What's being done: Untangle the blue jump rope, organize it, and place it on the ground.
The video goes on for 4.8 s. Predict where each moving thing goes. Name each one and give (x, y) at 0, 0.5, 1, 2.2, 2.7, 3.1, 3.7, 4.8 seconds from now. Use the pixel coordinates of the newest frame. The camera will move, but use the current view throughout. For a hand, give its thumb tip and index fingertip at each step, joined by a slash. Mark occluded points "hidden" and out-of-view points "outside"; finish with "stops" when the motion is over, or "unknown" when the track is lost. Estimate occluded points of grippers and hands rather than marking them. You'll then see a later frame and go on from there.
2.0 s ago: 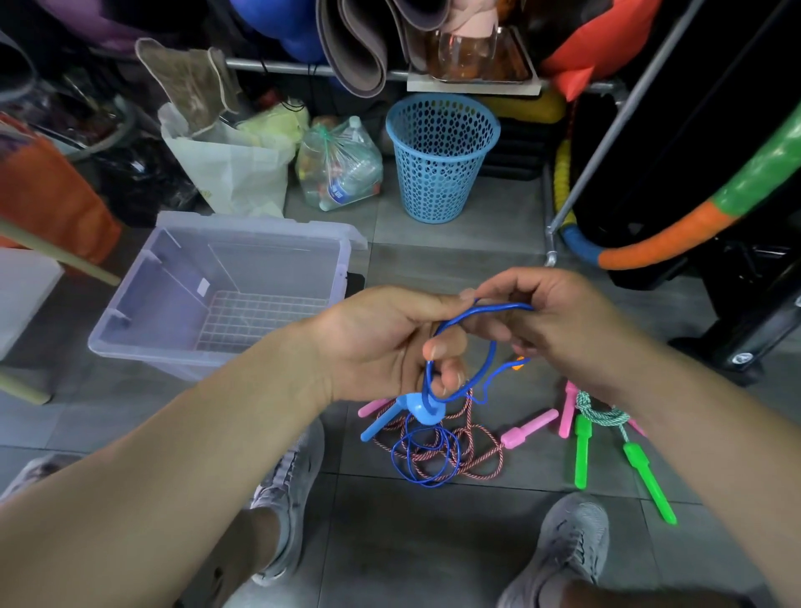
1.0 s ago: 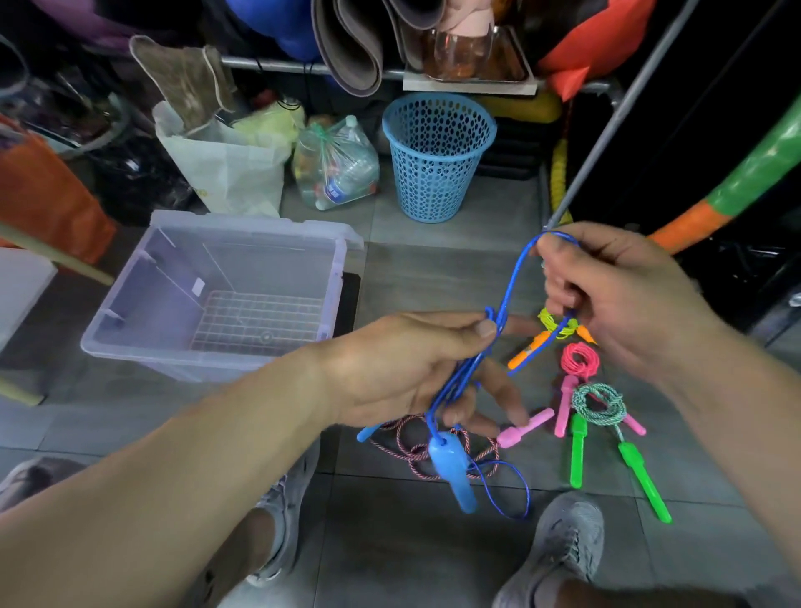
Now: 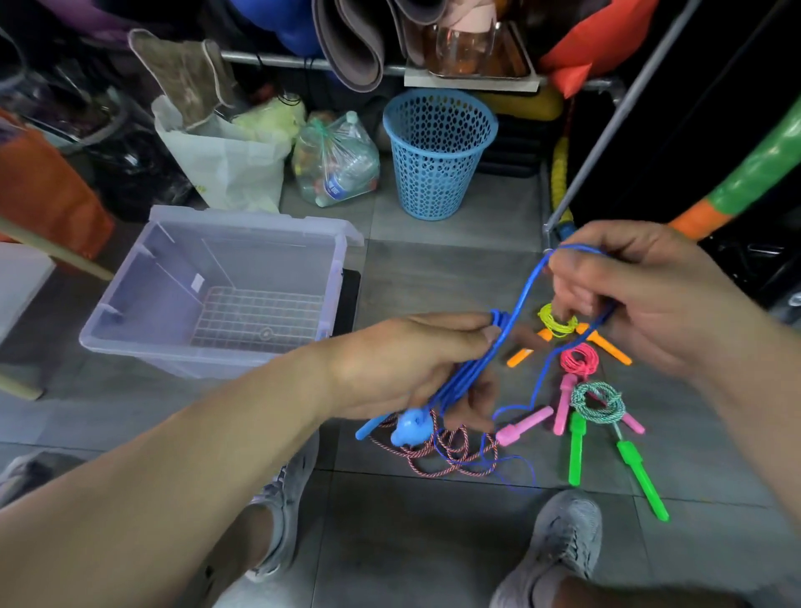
blue jump rope: (473, 370) (441, 265) (475, 364) (475, 376) (433, 264) (446, 325) (458, 345) (452, 346)
left hand: (498, 342)/(530, 355) (419, 205)/(454, 188) (491, 328)/(518, 338) (500, 335)/(521, 348) (414, 208)/(448, 198) (471, 287)/(468, 311) (482, 322)/(530, 310) (482, 320)/(524, 324)
right hand: (551, 268)/(558, 282) (463, 348)/(462, 376) (550, 256)/(562, 269) (520, 282)/(521, 264) (461, 346)/(462, 359) (485, 357)/(498, 367) (499, 275)/(498, 309) (518, 274)/(520, 292)

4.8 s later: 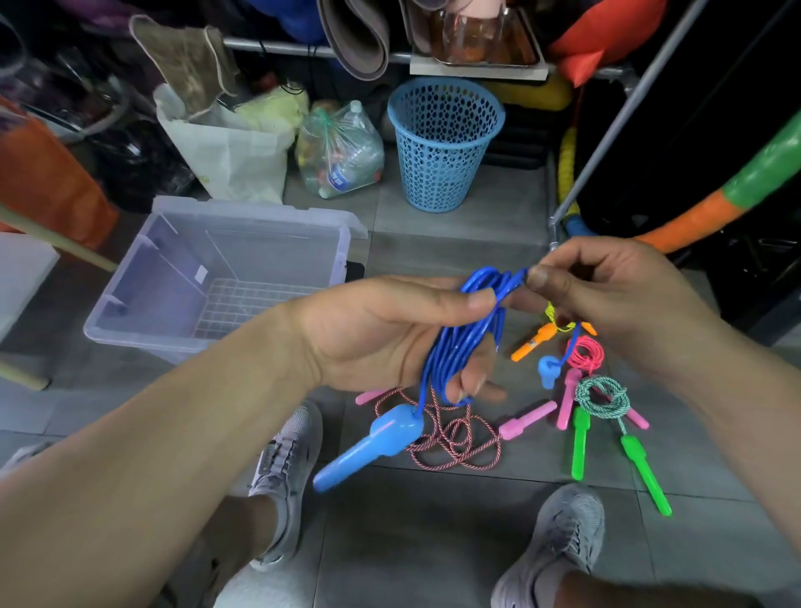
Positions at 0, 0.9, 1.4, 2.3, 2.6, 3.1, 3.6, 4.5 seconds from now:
blue jump rope: (459, 341) (446, 272) (476, 323) (489, 328) (491, 318) (449, 296) (509, 390) (482, 332)
left hand: (492, 315)/(533, 318) (482, 282)/(474, 296) (505, 354)/(489, 363) (483, 334)/(482, 326) (469, 304)/(473, 315) (429, 279)/(426, 296) (484, 372)/(494, 376) (468, 322)/(468, 330)
right hand: (528, 267)/(529, 286) (484, 368)/(495, 388) (518, 302)/(519, 280) (511, 273)/(498, 293) (505, 276)/(498, 286) (533, 344)/(547, 368) (572, 243)/(559, 219) (464, 366)/(467, 314)

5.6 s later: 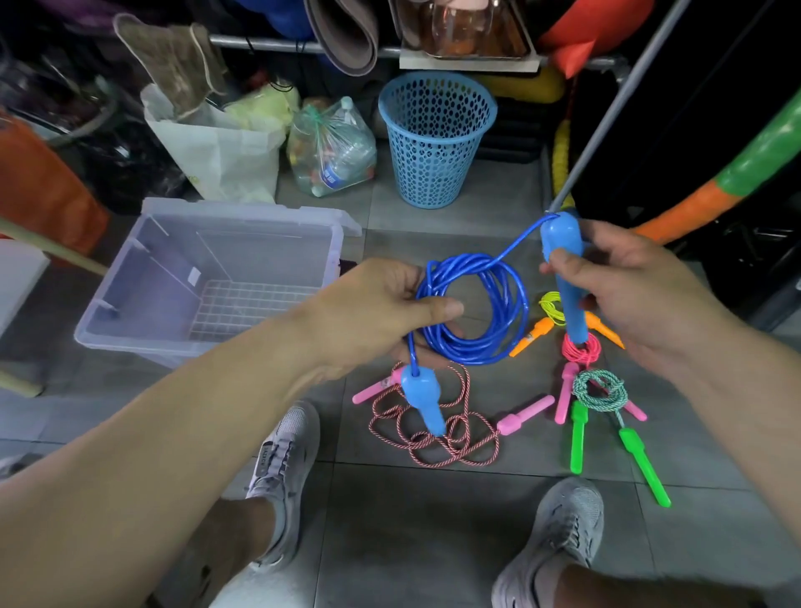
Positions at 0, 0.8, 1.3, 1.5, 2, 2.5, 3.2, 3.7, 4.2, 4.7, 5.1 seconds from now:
blue jump rope: (476, 310) (474, 307) (480, 304) (476, 315) (474, 313) (484, 312) (474, 279) (420, 263) (441, 277) (468, 303) (464, 296)
left hand: (450, 310)/(447, 318) (454, 313)/(459, 321) (457, 333)/(463, 308) (448, 350)/(457, 318) (450, 352)/(453, 315) (448, 354)/(457, 313) (463, 305)/(455, 294) (406, 258)/(400, 262) (423, 264)/(417, 269) (461, 301)/(452, 290) (437, 271)/(449, 258)
right hand: (545, 252)/(536, 234) (542, 248)/(531, 229) (544, 236)/(537, 240) (533, 244)/(516, 238) (541, 247)/(531, 222) (527, 256)/(507, 241) (467, 316)/(453, 294) (493, 356)/(462, 299) (488, 310)/(498, 333) (492, 331)/(488, 322) (503, 333)/(474, 307)

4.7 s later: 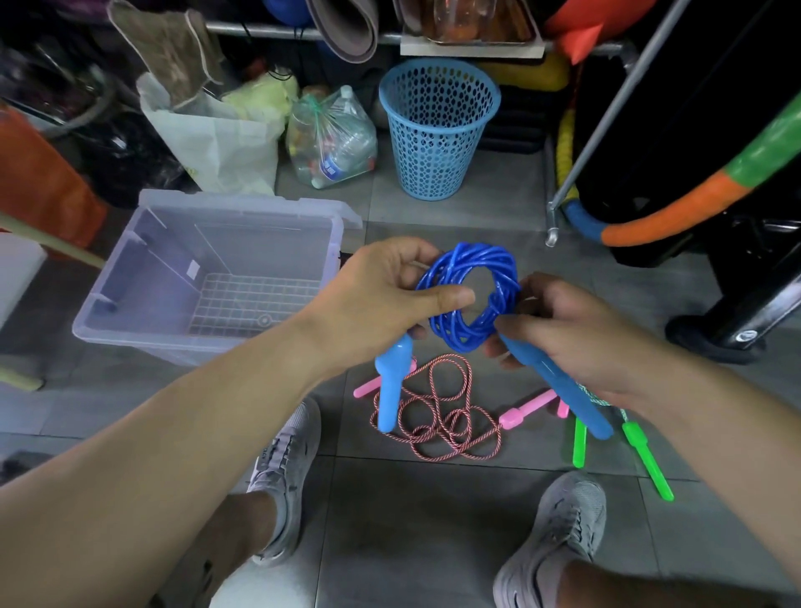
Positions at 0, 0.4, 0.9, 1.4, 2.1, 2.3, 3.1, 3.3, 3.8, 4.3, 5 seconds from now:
blue jump rope: (471, 296) (467, 289) (472, 303) (481, 331) (456, 301) (455, 306) (529, 296) (598, 287) (641, 416) (616, 434) (605, 429)
left hand: (464, 294)/(454, 283) (439, 262)/(451, 250) (469, 314)/(475, 300) (488, 319)/(490, 311) (444, 262)/(446, 282) (451, 265)/(444, 262) (514, 308)/(517, 326) (577, 288)/(576, 313) (634, 408)/(629, 417) (612, 424)/(595, 435) (581, 414)/(567, 417)
right hand: (496, 324)/(491, 315) (507, 326)/(477, 300) (499, 299)/(487, 299) (497, 299)/(480, 296) (490, 299)/(483, 304) (496, 308)/(483, 314) (560, 282)/(554, 293) (629, 280)/(619, 284) (660, 429)/(667, 435) (630, 442)/(634, 446) (606, 455)/(617, 439)

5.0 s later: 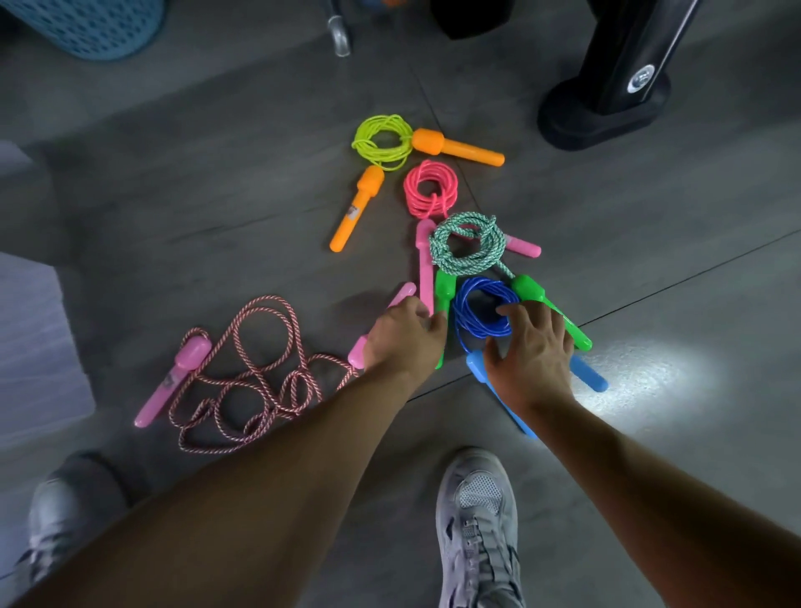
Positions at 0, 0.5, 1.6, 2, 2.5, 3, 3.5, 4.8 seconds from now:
blue jump rope: (484, 310) (486, 309) (475, 319) (454, 344) (449, 354) (444, 336) (433, 352) (428, 364)
left hand: (442, 311)/(428, 320) (459, 318)/(454, 315) (466, 289)/(466, 296) (437, 313)/(450, 316) (460, 377)/(458, 333) (441, 341)/(432, 324) (414, 339)/(431, 329) (430, 348)/(430, 367)
right hand: (493, 345)/(503, 316) (521, 328)/(534, 324) (499, 347)/(486, 318) (440, 321)/(469, 325) (448, 313)/(458, 303) (474, 291)/(444, 298) (463, 297)/(433, 283) (478, 267)/(463, 247)

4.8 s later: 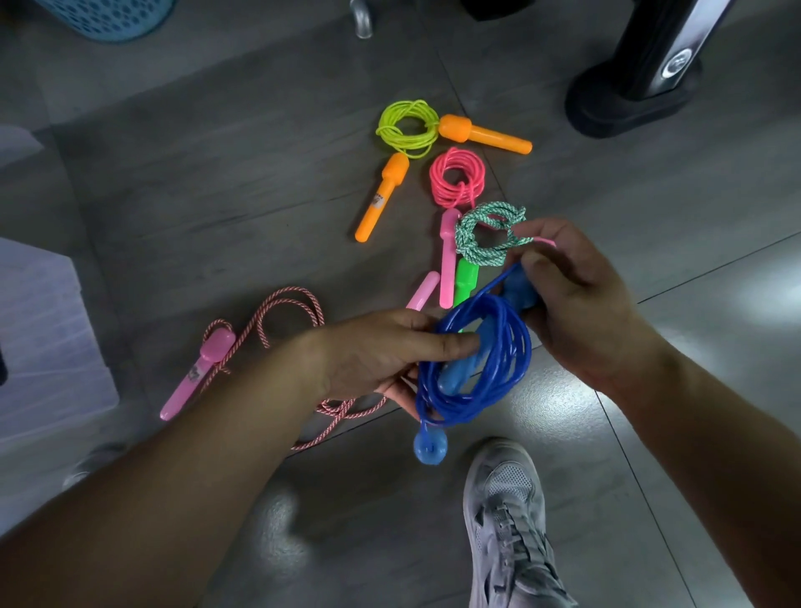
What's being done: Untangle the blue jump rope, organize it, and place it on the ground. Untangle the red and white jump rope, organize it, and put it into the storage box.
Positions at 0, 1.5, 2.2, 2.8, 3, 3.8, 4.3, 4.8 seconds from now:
blue jump rope: (476, 357) (496, 340) (519, 311) (508, 307) stops
red and white jump rope with pink handles: (278, 328) (278, 328) (278, 328) (278, 328) (278, 328) (16, 475) hidden hidden
left hand: (481, 341)/(476, 360) (476, 353)/(479, 347) (502, 313)/(498, 326) (421, 318)/(423, 335) (301, 336)/(312, 343) (182, 362)/(198, 356) unknown
right hand: (524, 258)/(512, 237) (506, 310)/(516, 340) (529, 300)/(532, 301) (514, 311)/(518, 320) (428, 338)/(431, 340) (258, 397)/(259, 327) outside unknown

